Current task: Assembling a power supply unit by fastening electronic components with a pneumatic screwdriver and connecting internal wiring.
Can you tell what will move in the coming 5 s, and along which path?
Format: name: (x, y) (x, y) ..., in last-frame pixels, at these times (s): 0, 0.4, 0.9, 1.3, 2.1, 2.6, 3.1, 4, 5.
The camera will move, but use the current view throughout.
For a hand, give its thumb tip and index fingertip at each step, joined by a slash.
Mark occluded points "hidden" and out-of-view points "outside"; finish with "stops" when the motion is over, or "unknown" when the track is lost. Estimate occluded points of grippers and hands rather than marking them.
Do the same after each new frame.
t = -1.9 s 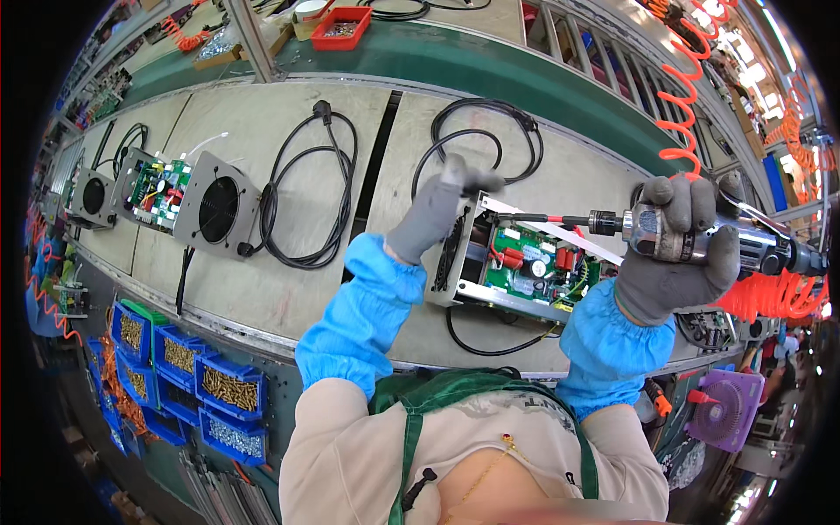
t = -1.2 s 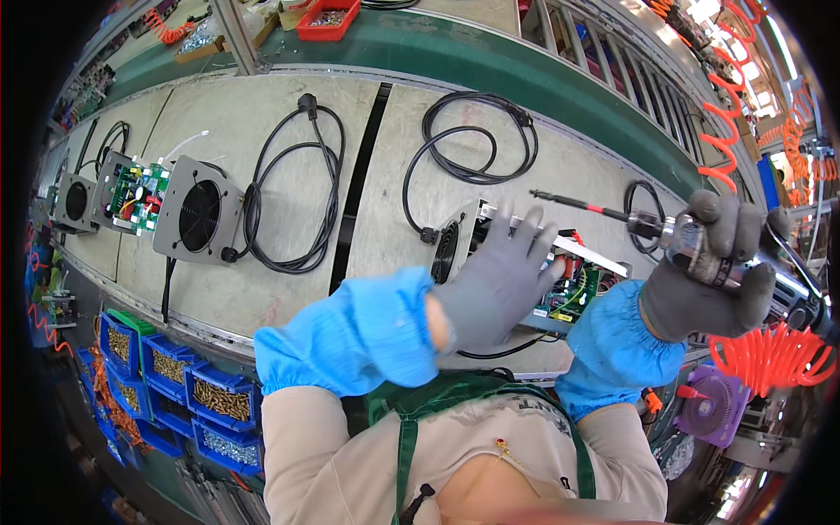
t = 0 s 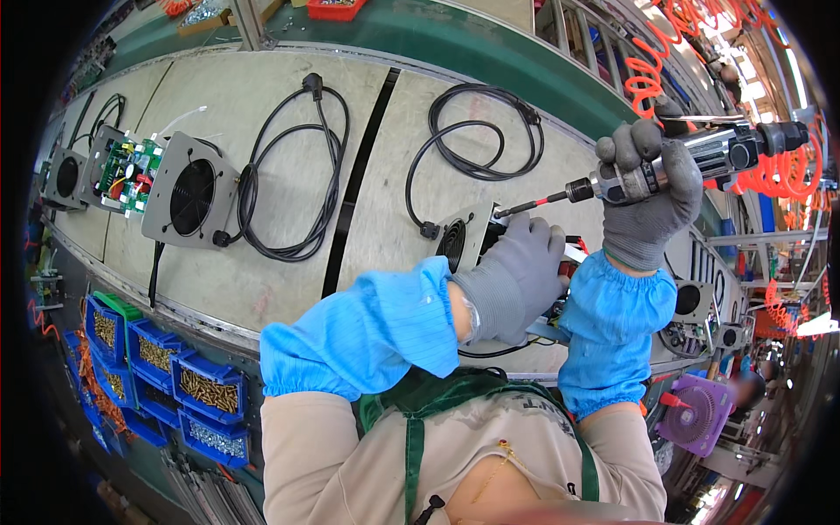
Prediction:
pneumatic screwdriver: (669, 168) (678, 177) (674, 180) (658, 170) (664, 181) (649, 157) (746, 364) (731, 379) (723, 355)
left hand: (514, 326)/(543, 274) (518, 275)/(520, 231) (507, 173)/(506, 212) (518, 173)/(509, 212) (509, 175)/(513, 210) (351, 325)/(348, 312) (264, 369)/(258, 363) (607, 333)/(611, 324) (568, 298)/(574, 277)
right hand: (681, 157)/(658, 96) (693, 171)/(664, 97) (691, 180)/(662, 102) (664, 179)/(643, 92) (624, 185)/(616, 105) (648, 141)/(612, 68) (788, 382)/(814, 351) (745, 390)/(766, 350) (741, 371)/(750, 347)

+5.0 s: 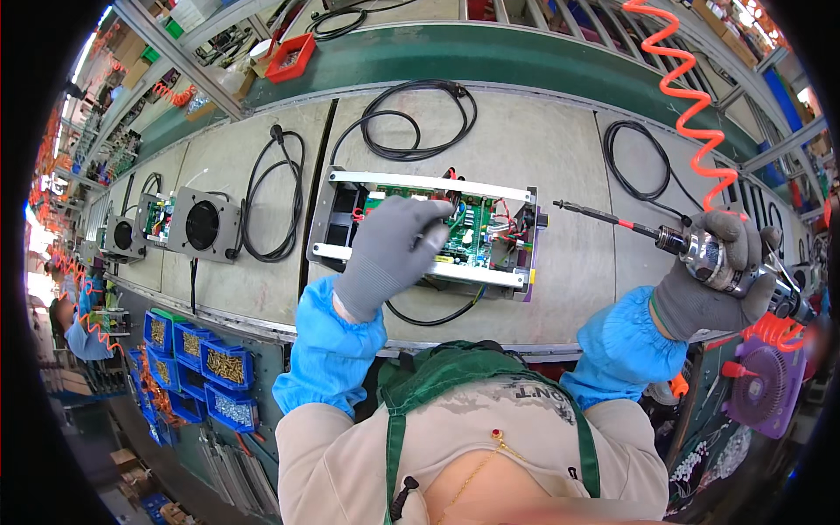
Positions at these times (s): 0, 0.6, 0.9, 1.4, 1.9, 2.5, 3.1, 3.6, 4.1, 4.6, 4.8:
pneumatic screwdriver: (728, 266) (729, 275) (722, 252) (700, 216) (679, 179) (663, 164) (636, 109) (628, 102) (616, 93) (626, 99) (641, 110)
left hand: (440, 230)/(445, 208) (487, 208)/(492, 193) (513, 184)/(511, 180) (511, 192)/(510, 184) (515, 205)/(529, 180) (516, 211)/(537, 191) (520, 211)/(528, 194) (525, 210)/(535, 194) (525, 211)/(540, 197) (525, 209)/(531, 198) (524, 210)/(523, 198)
right hand: (767, 286)/(773, 239) (760, 290)/(768, 234) (755, 264)/(762, 199) (708, 212)/(714, 140) (636, 168)/(635, 91) (602, 158)/(603, 83) (592, 114)/(573, 64) (562, 114)/(553, 68) (553, 110)/(540, 65) (579, 106)/(561, 61) (600, 119)/(585, 72)

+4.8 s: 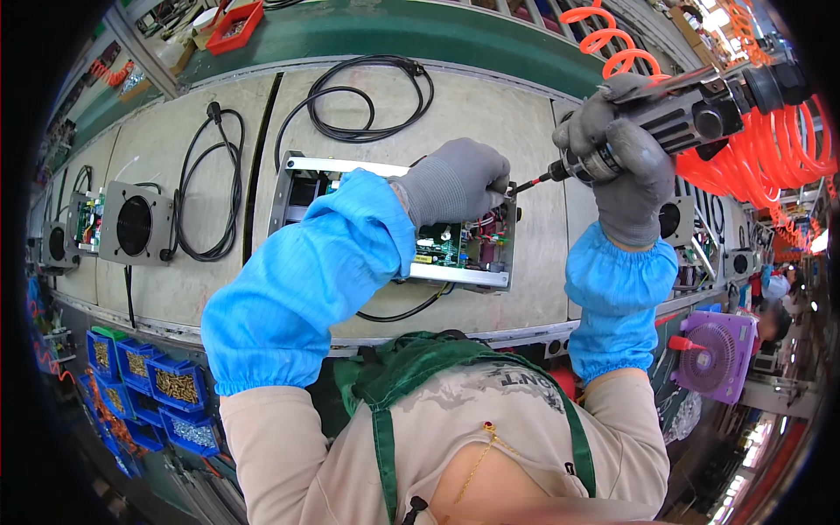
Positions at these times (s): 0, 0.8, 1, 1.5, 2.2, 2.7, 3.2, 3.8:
pneumatic screwdriver: (656, 130) (651, 119) (660, 115) (684, 274) (681, 313) (689, 314) (693, 311) (682, 315)
left hand: (494, 202)/(491, 189) (290, 352)/(282, 339) (221, 382)/(214, 380) (346, 302)/(350, 281) (466, 290)/(474, 271) (430, 285)/(431, 280) (434, 313)/(433, 301) (437, 318)/(438, 310)
right hand: (614, 130)/(604, 80) (658, 132)/(608, 77) (643, 106)/(620, 66) (725, 286)/(725, 203) (711, 319)/(721, 258) (712, 324)/(721, 266) (712, 317)/(717, 259) (701, 317)/(703, 259)

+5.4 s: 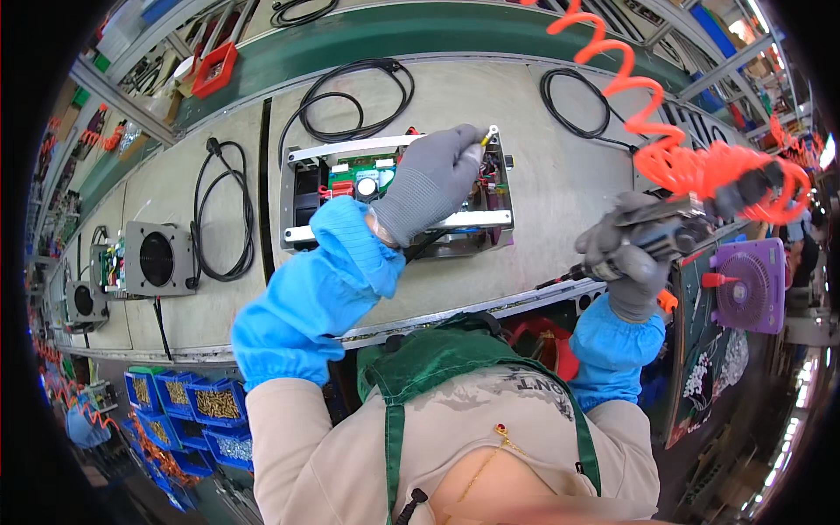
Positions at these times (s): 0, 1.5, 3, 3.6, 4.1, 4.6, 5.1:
pneumatic screwdriver: (652, 239) (652, 178) (641, 220) (651, 164) (652, 153) (636, 140) (643, 153)
gray conveyor pallet: (440, 190) (440, 190) (440, 190) (440, 190) (440, 190) (440, 190) (400, 188)
left hand: (477, 158)/(482, 152) (504, 206)/(514, 195) (498, 201)/(504, 188) (500, 202)/(505, 189) (488, 212)/(487, 194) (439, 266)/(434, 251) (307, 288)/(289, 274)
right hand: (617, 254)/(612, 193) (597, 174)/(613, 91) (614, 212)/(641, 124) (601, 157)/(610, 108) (596, 144)/(594, 75) (562, 164)/(574, 92) (605, 170)/(614, 94)

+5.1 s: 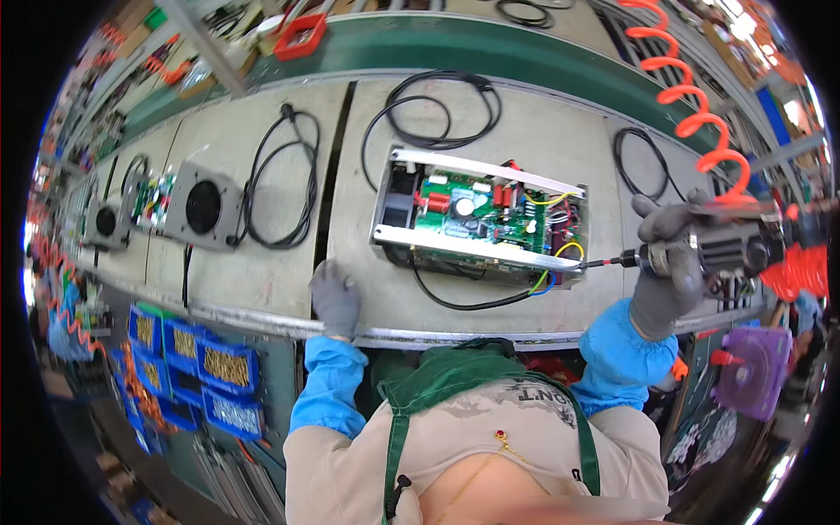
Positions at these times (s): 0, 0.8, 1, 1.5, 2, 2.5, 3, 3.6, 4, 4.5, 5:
pneumatic screwdriver: (709, 249) (646, 366) (558, 348) (562, 343) hidden hidden hidden hidden hidden hidden hidden
power supply unit with silver rails: (479, 217) (518, 219) (599, 238) (680, 244) (670, 270) stops
power supply unit with purple panel: (186, 206) (186, 206) (186, 206) (186, 206) (173, 213) (199, 207) (306, 200) (424, 197) (423, 193) (402, 202) (402, 202)
gray conveyor pallet: (479, 210) (490, 216) (568, 227) (654, 235) (586, 248) stops
gray conveyor pallet: (243, 203) (243, 203) (243, 203) (243, 203) (228, 212) (257, 218) (335, 223) (383, 212) stops
left hand: (351, 278)/(337, 260) (355, 268)/(360, 258) (414, 268)/(419, 266) (502, 272)/(508, 269) (225, 240)/(211, 249) (252, 236)/(242, 235) (394, 253)/(379, 245) (389, 264)/(385, 250) (368, 235)/(358, 220) (346, 221)/(357, 215) (343, 220)/(358, 215)
right hand: (679, 256)/(700, 192) (583, 385)/(616, 337) (530, 372)/(542, 329) (542, 353)/(555, 340) (569, 346)/(577, 338) (562, 347)/(568, 338) (555, 367)/(559, 358) (539, 387)/(542, 376) (392, 204)/(372, 196) (365, 207)/(351, 199) (350, 202)/(343, 199)

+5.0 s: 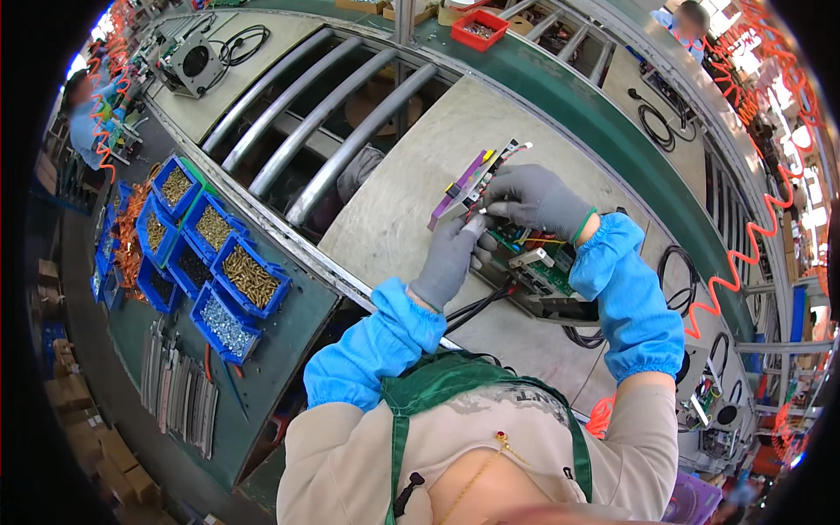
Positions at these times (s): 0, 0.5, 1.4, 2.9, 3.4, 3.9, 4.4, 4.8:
left hand: (479, 222)/(489, 226) (487, 231)/(496, 225) (501, 230)/(507, 226) (492, 242)/(499, 234) (476, 253)/(483, 238) (480, 238)/(493, 251) (488, 255)/(501, 236) (489, 252)/(500, 238)
right hand: (499, 213)/(492, 206) (513, 209)/(515, 204) (518, 217)/(524, 212) (507, 228)/(502, 217) (519, 235)/(511, 223) (502, 244)/(496, 231) (512, 229)/(511, 219) (507, 228)/(507, 217)

